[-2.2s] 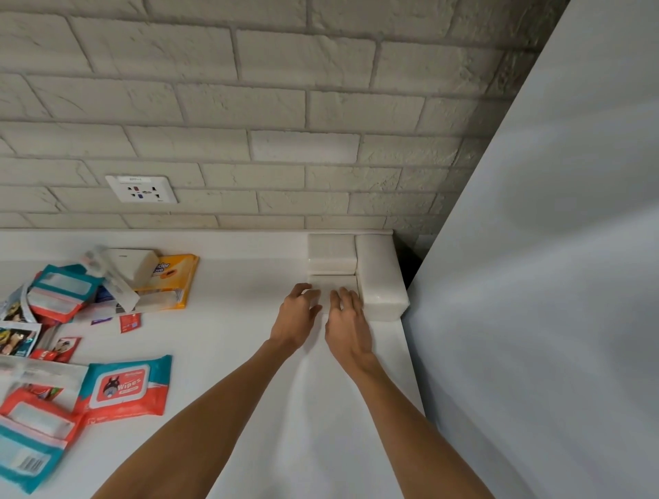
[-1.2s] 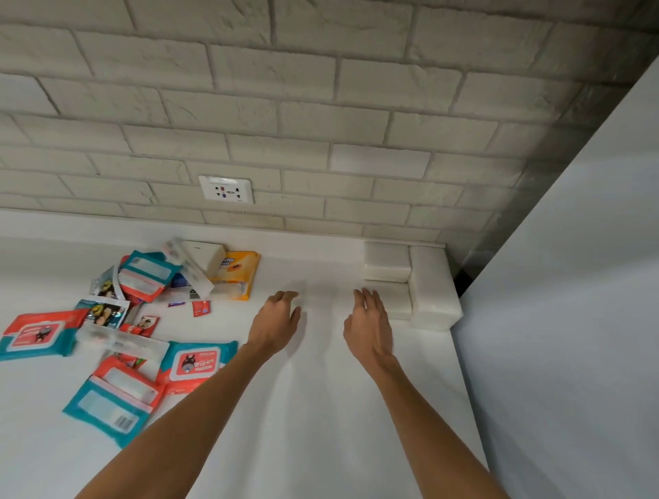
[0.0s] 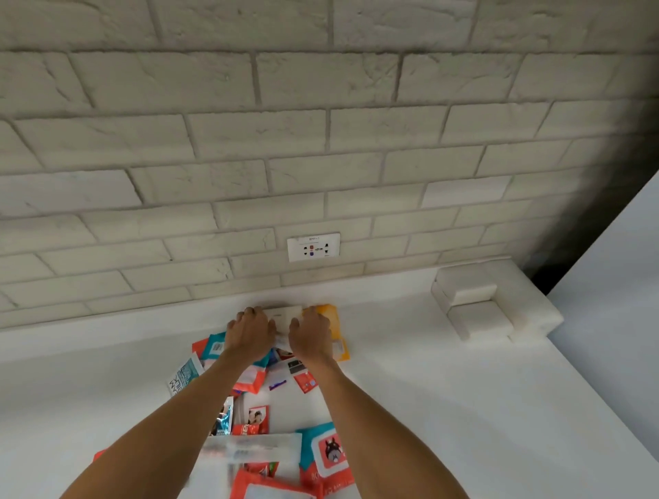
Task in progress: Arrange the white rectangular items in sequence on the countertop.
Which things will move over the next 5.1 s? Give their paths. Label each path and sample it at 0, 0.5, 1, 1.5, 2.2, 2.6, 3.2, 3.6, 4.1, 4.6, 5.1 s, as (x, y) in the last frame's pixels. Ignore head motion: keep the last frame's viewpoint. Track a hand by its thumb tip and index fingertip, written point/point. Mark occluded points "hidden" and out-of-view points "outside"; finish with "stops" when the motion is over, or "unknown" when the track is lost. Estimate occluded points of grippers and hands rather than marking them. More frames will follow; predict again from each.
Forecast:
small white rectangular pack: (283, 321) (281, 323) (308, 325) (381, 344) (489, 325) (492, 312) (484, 311) (487, 312) stops
left hand: (271, 318)/(261, 318) (266, 318)/(258, 326) (282, 314)/(287, 324) (368, 338)/(358, 338) (483, 329)/(458, 318) (507, 327)/(475, 306) (499, 331)/(467, 309) (511, 337)/(460, 296) (509, 333)/(463, 299) (521, 332)/(465, 298) (467, 345)/(452, 329)
right hand: (296, 317)/(307, 312) (292, 325)/(303, 324) (325, 319)/(337, 311) (406, 326)/(418, 331) (520, 333)/(523, 316) (521, 315)/(514, 297) (514, 316)/(505, 300) (533, 301)/(538, 287) (530, 298)/(532, 287) (536, 296)/(540, 284) (520, 310)/(518, 293)

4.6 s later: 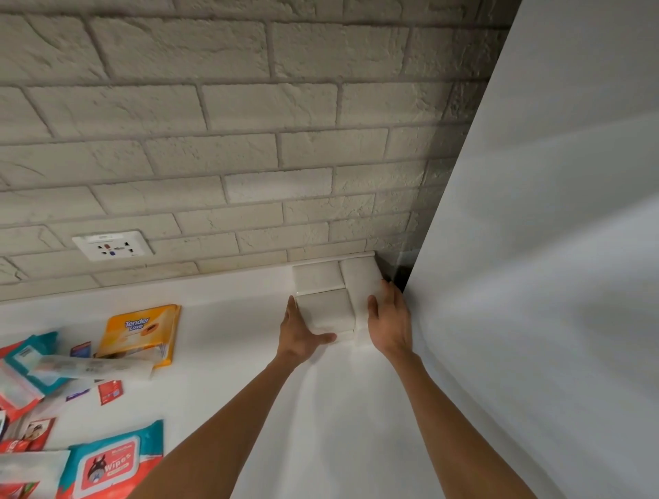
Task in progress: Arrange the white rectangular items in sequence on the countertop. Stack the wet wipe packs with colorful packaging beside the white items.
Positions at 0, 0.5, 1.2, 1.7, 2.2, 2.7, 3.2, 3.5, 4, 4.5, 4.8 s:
teal and red wet wipe pack: (111, 464) (111, 464) (111, 464) (96, 472) (126, 475) (185, 465) (231, 448) (243, 430) (233, 423) (230, 397) (241, 380)
left hand: (339, 339)/(298, 300) (268, 354)/(261, 336) (83, 461)/(89, 441) outside/(25, 497) outside/(67, 493) outside/(165, 465) (215, 471)/(216, 437) (234, 461)/(224, 427) (214, 437)/(217, 417) (237, 399)/(225, 372) (246, 386)/(241, 351)
right hand: (373, 299)/(385, 285) (324, 317)/(328, 298) (119, 445)/(133, 417) (72, 494)/(108, 433) (99, 484)/(147, 439) (184, 453)/(216, 422) (237, 467)/(250, 433) (246, 477)/(252, 433) (239, 442)/(225, 417) (246, 392)/(252, 375) (253, 398)/(257, 367)

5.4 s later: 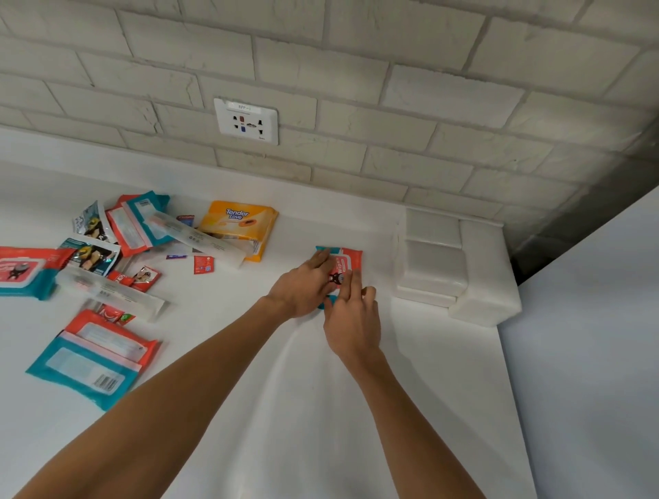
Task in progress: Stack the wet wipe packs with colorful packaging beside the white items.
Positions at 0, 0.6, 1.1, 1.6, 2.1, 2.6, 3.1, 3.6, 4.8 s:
teal and red wet wipe pack: (338, 276) (343, 256) (348, 250) stops
teal and red wet wipe pack: (95, 359) (95, 359) (95, 359) (95, 359) (95, 359) (95, 359) (95, 359) (107, 354) (185, 342)
left hand: (337, 282)/(333, 254) (336, 264)/(334, 236) (345, 253)/(337, 231) (346, 262)/(346, 232) (347, 256)/(346, 229) (322, 275)/(320, 250) (189, 344)/(187, 318) (32, 383)/(39, 350) (134, 363)/(146, 338)
right hand: (329, 300)/(354, 273) (332, 279)/(359, 251) (338, 274)/(361, 246) (344, 271)/(365, 243) (345, 269)/(365, 242) (334, 276)/(355, 250) (246, 341)/(264, 317) (101, 397)/(123, 368) (184, 360)/(195, 355)

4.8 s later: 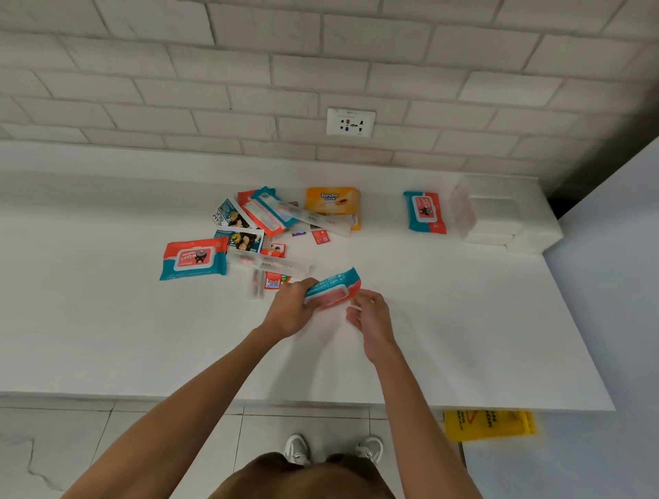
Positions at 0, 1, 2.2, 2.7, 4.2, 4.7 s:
teal and red wet wipe pack: (332, 290) (409, 264) (424, 208) stops
left hand: (325, 299)/(321, 286) (404, 253)/(400, 257) (419, 206)/(419, 206) (418, 201)/(418, 200) (423, 214)/(419, 202) (426, 215)/(422, 202)
right hand: (356, 294)/(357, 292) (431, 255)/(432, 260) (433, 200)/(439, 193) (453, 184)/(443, 186) (460, 197)/(453, 192) (445, 204)/(446, 195)

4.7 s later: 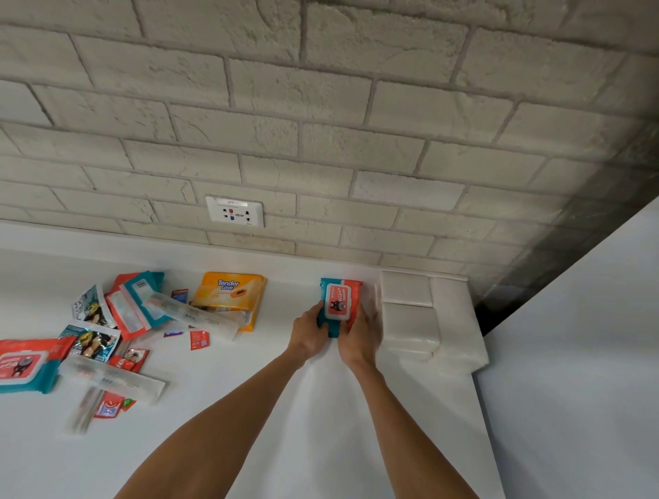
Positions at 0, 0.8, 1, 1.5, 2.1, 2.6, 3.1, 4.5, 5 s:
teal and red wet wipe pack: (25, 365) (25, 365) (25, 365) (25, 365) (28, 367) (33, 375) (90, 383) (328, 316) (339, 300)
left hand: (326, 320)/(327, 302) (213, 344)/(212, 321) (126, 358)/(128, 337) outside outside outside (6, 388)/(29, 395) (314, 318)/(311, 317) (321, 301)/(319, 298)
right hand: (349, 309)/(352, 297) (251, 343)/(266, 318) (183, 358)/(201, 331) (9, 371)/(35, 345) outside/(27, 347) outside/(23, 370) (59, 387)/(78, 381) (345, 326)/(350, 314) (363, 300)/(355, 293)

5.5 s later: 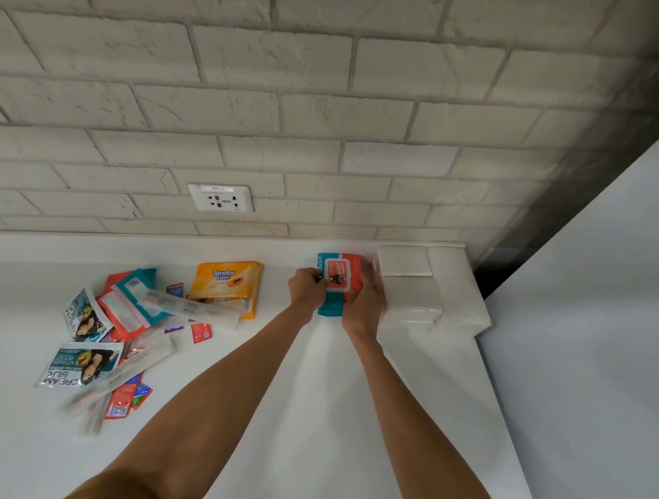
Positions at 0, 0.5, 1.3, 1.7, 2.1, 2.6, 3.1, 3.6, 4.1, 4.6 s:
teal and red wet wipe pack: (131, 305) (131, 305) (131, 305) (131, 305) (131, 305) (131, 305) (120, 298) (134, 298) (132, 306) (130, 349)
left hand: (324, 276)/(325, 272) (319, 277)/(321, 270) (329, 290)/(331, 288) (312, 288)/(305, 278) (215, 316)/(216, 308) (94, 343)/(101, 333) (69, 338)/(76, 328) (66, 333)/(73, 324) (84, 316)/(100, 320) (86, 334)/(102, 336)
right hand: (371, 269)/(355, 266) (368, 272)/(359, 263) (347, 284)/(361, 263) (342, 293)/(366, 266) (278, 320)/(289, 299) (133, 347)/(144, 333) (106, 331)/(120, 296) (128, 329)/(140, 303) (120, 305)/(127, 302) (112, 355)/(129, 348)

